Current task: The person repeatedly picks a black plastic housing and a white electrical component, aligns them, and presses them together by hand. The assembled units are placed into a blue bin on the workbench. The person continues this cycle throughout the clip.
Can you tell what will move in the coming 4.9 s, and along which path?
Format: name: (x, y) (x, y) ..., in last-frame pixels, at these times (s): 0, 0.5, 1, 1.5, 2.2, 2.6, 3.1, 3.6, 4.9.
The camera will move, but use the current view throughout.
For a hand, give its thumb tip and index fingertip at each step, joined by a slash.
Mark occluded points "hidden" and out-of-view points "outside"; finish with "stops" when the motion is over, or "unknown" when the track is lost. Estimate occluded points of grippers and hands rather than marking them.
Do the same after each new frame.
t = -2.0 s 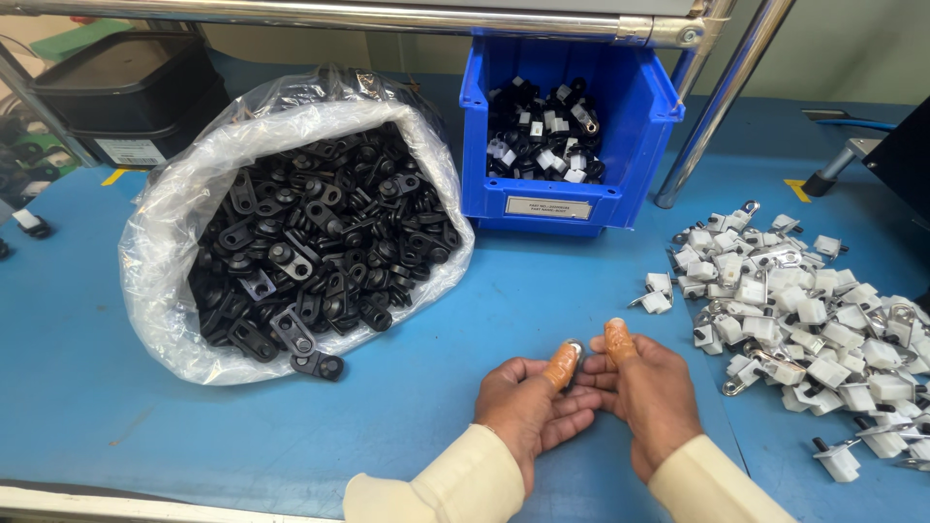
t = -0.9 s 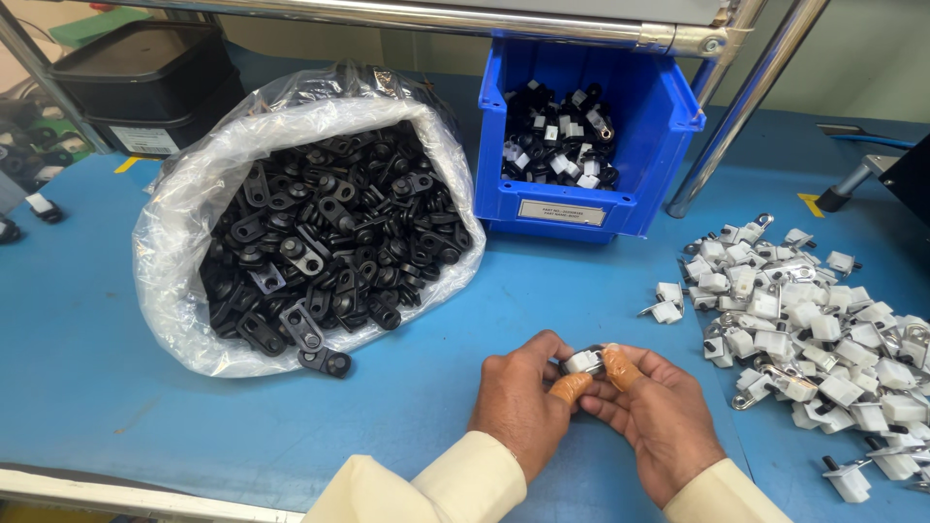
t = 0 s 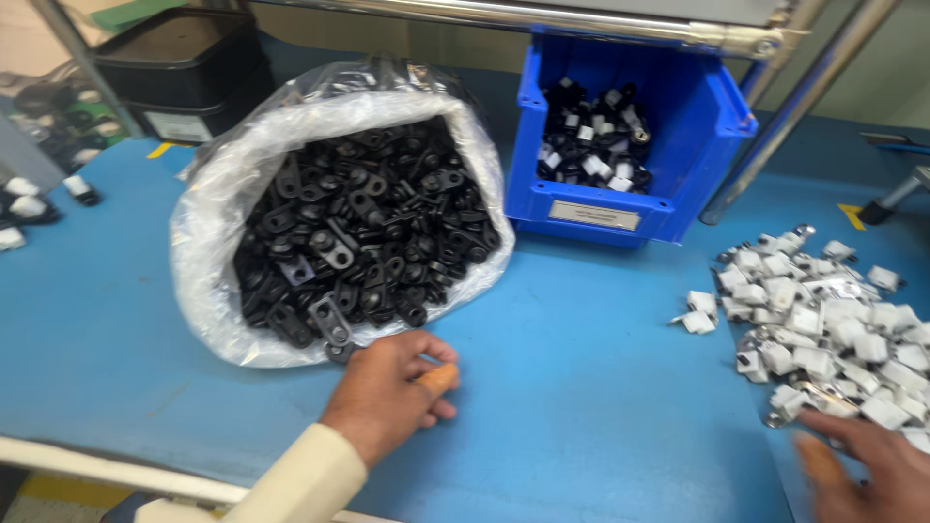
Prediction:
black plastic housing: hidden hidden hidden hidden (594, 392) (637, 395) (644, 400) (633, 400) hidden
white component with metal tab: (855, 469) (826, 446) (722, 398) (720, 396) (694, 394) (701, 381) (701, 398) (700, 397) (688, 381)
left hand: (450, 370)/(455, 364) (439, 295)/(443, 287) (423, 263)/(442, 236) (432, 249)/(434, 228) (589, 370)/(576, 355) (617, 370)/(606, 374) (632, 403)/(618, 421) (627, 390)/(625, 402) (618, 394)/(616, 389)
right hand: (791, 425)/(807, 397) (810, 459)/(833, 423) (693, 412)/(706, 368) (695, 406)/(708, 384) (658, 403)/(681, 388) (667, 387)/(667, 382) (655, 405)/(664, 384) (652, 403)/(655, 378) (638, 394)/(636, 361)

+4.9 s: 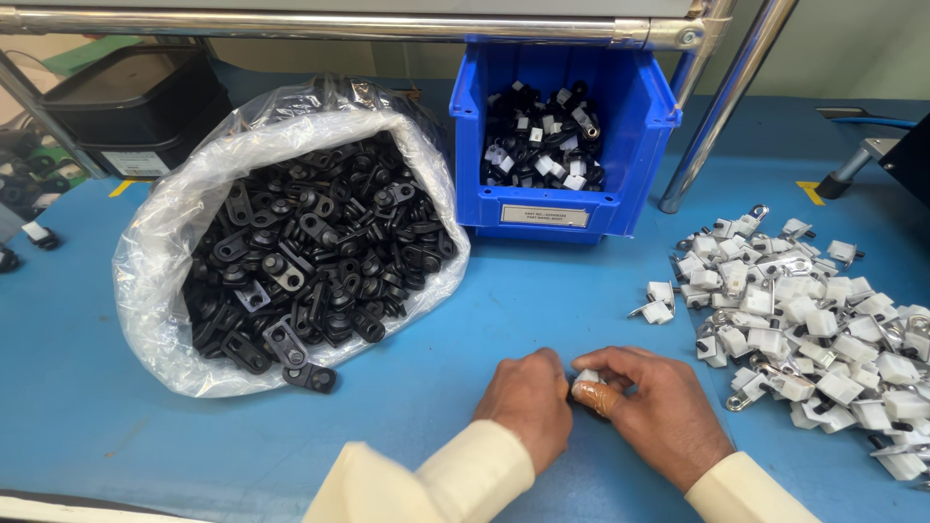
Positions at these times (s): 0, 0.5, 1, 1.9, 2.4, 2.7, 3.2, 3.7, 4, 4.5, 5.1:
black plastic housing: hidden (576, 386) (595, 415) (585, 401) (594, 417) (584, 390) (559, 393) (570, 393) (556, 397) (572, 381) (574, 380)
white component with metal tab: (587, 379) (589, 375) (593, 376) (592, 386) (597, 396) (593, 390) (567, 382) (570, 390) (556, 397) (572, 378) (574, 374)
left hand: (557, 394)/(557, 389) (564, 402)/(567, 398) (578, 394)/(578, 413) (593, 400)/(569, 417) (600, 399)/(597, 427) (611, 412)/(590, 429) (575, 412)/(563, 417) (579, 413)/(572, 425) (570, 419)/(565, 434) (583, 407)/(582, 420) (567, 412)/(583, 413)
right hand: (577, 393)/(576, 359) (597, 376)/(586, 362) (596, 380)/(596, 370) (612, 381)/(598, 379) (596, 372)/(600, 388) (591, 365)/(605, 378) (590, 379)/(584, 402) (592, 379)/(589, 400) (588, 417)/(577, 401) (599, 402)/(591, 409) (607, 395)/(593, 408)

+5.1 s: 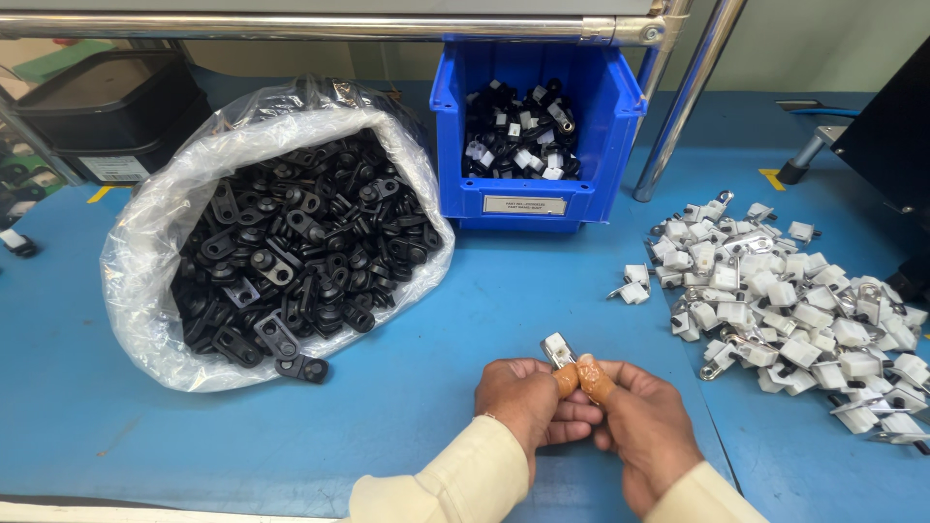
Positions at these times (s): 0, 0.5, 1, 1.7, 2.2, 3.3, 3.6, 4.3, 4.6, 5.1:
black plastic housing: (557, 352) (561, 353) (582, 363) (603, 361) (607, 360) (615, 362) (614, 362) (604, 361) (576, 351) (521, 304)
white component with metal tab: (557, 346) (561, 350) (587, 368) (604, 366) (610, 365) (618, 359) (616, 359) (605, 361) (578, 351) (524, 298)
left hand: (552, 381)/(566, 381) (580, 369)/(582, 379) (585, 371)/(580, 359) (610, 376)/(595, 366) (613, 380)/(601, 372) (610, 359)/(599, 375) (603, 381)/(599, 376) (621, 389)/(589, 346) (575, 371)/(571, 355) (481, 388)/(471, 374)
right hand: (587, 364)/(576, 377) (594, 363)/(581, 372) (615, 338)/(598, 359) (637, 328)/(619, 348) (633, 340)/(623, 363) (661, 347)/(627, 366) (631, 366)/(617, 366) (634, 348)/(620, 356) (603, 340)/(594, 349) (542, 276)/(539, 281)

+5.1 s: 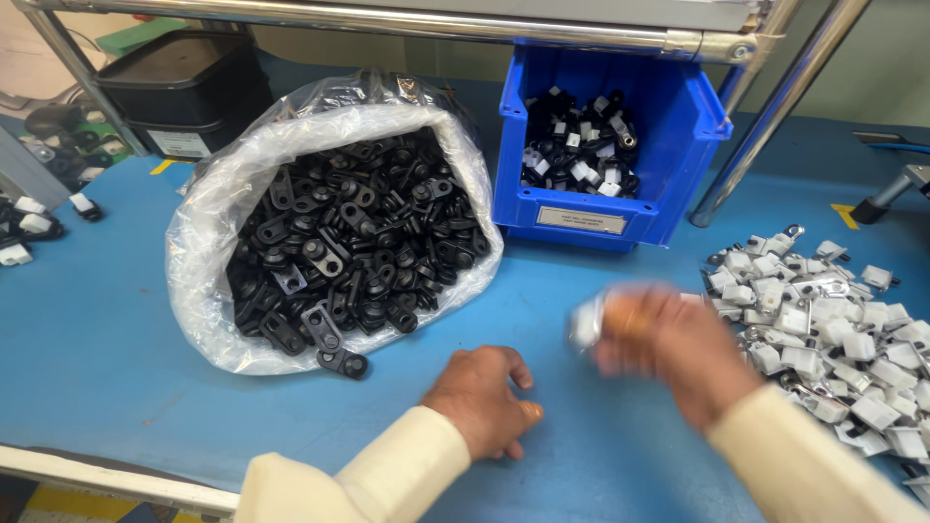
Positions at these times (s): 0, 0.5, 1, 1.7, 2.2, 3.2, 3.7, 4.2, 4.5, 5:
black plastic housing: hidden hidden hidden hidden (474, 289) (568, 364) (636, 406) (628, 403) (630, 406) (635, 411)
white component with metal tab: (679, 325) (661, 323) (653, 322) (600, 338) (592, 337) (654, 368) (641, 384) (631, 389) (629, 392) (627, 383)
black plastic housing: hidden hidden hidden hidden (501, 279) (458, 326) stops
white component with metal tab: (679, 300) (679, 300) (630, 305) (622, 299) stops
left hand: (535, 412)/(523, 395) (451, 339)/(453, 340) (434, 295)/(433, 249) (441, 293)/(441, 273) (494, 303)/(492, 283) (571, 376)/(554, 360) (625, 396)/(607, 381) (615, 397)/(612, 409) (610, 387)/(609, 397) (616, 386)/(600, 395)
right hand: (611, 303)/(604, 307) (642, 327)/(643, 314) (625, 326)/(649, 309) (594, 352)/(608, 326) (583, 346)/(589, 316) (645, 372)/(656, 346) (642, 394)/(650, 368) (643, 402)/(645, 369) (638, 408)/(636, 375) (632, 394)/(633, 361)

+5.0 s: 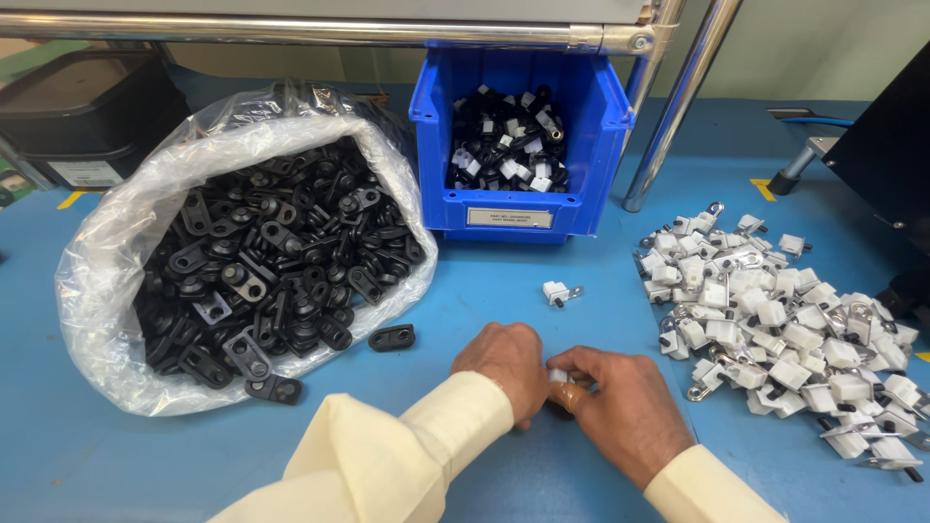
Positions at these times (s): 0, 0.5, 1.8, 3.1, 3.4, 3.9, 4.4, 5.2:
black plastic housing: (558, 405) (552, 378) (561, 393) (563, 389) (559, 367) (539, 366) (543, 374) (533, 364)
white component with metal tab: (558, 376) (559, 367) (567, 375) (569, 375) (567, 371) (542, 361) (542, 369) (529, 357)
left hand: (538, 382)/(525, 393) (538, 398)/(539, 398) (554, 391)/(561, 369) (570, 391)/(569, 405) (582, 381)/(564, 393) (543, 386)/(521, 368) (546, 390)/(535, 365) (538, 374)/(523, 353)
right hand: (553, 388)/(554, 356) (567, 377)/(555, 356) (562, 361)/(562, 369) (569, 362)/(570, 368) (564, 349)/(574, 354) (566, 357)/(562, 381) (572, 375)/(554, 371) (570, 363)/(554, 378)

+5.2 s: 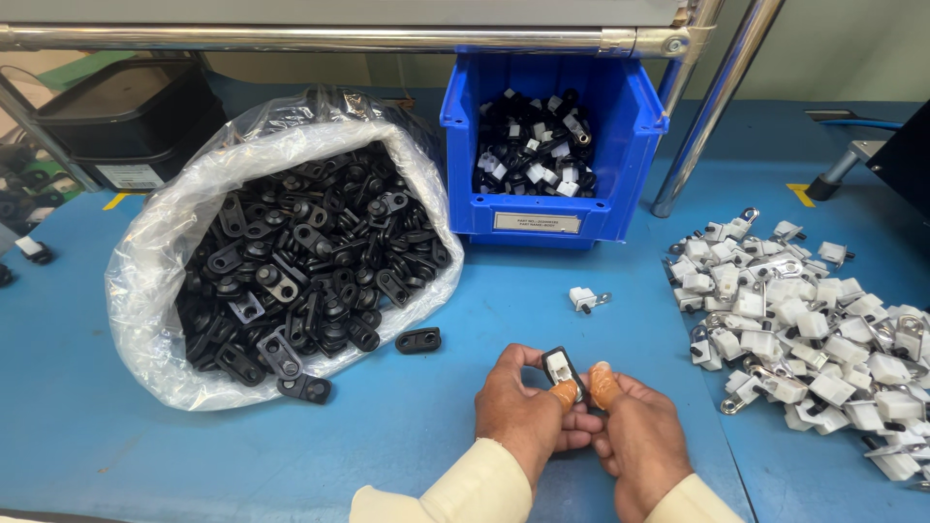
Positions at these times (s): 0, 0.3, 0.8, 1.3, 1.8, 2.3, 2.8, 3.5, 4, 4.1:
white component with metal tab: (558, 365) (550, 364) (547, 377) (569, 389) (571, 390) (581, 365) (576, 364) (576, 379) stops
left hand: (569, 383)/(552, 361) (548, 399)/(543, 369) (566, 390)/(545, 373) (564, 392)/(566, 382) (577, 395)/(563, 386) (566, 391)/(573, 384) (566, 379)/(568, 386) (560, 369)/(573, 392) (567, 396)/(570, 391) (567, 402)/(568, 390)
right hand: (600, 371)/(583, 386) (584, 380)/(574, 393) (576, 379)/(574, 399) (603, 354)/(586, 381) (601, 366)/(593, 381) (600, 367)/(587, 384) (596, 375)/(580, 385) (609, 372)/(585, 390) (593, 387)/(581, 393) (597, 392)/(579, 392)

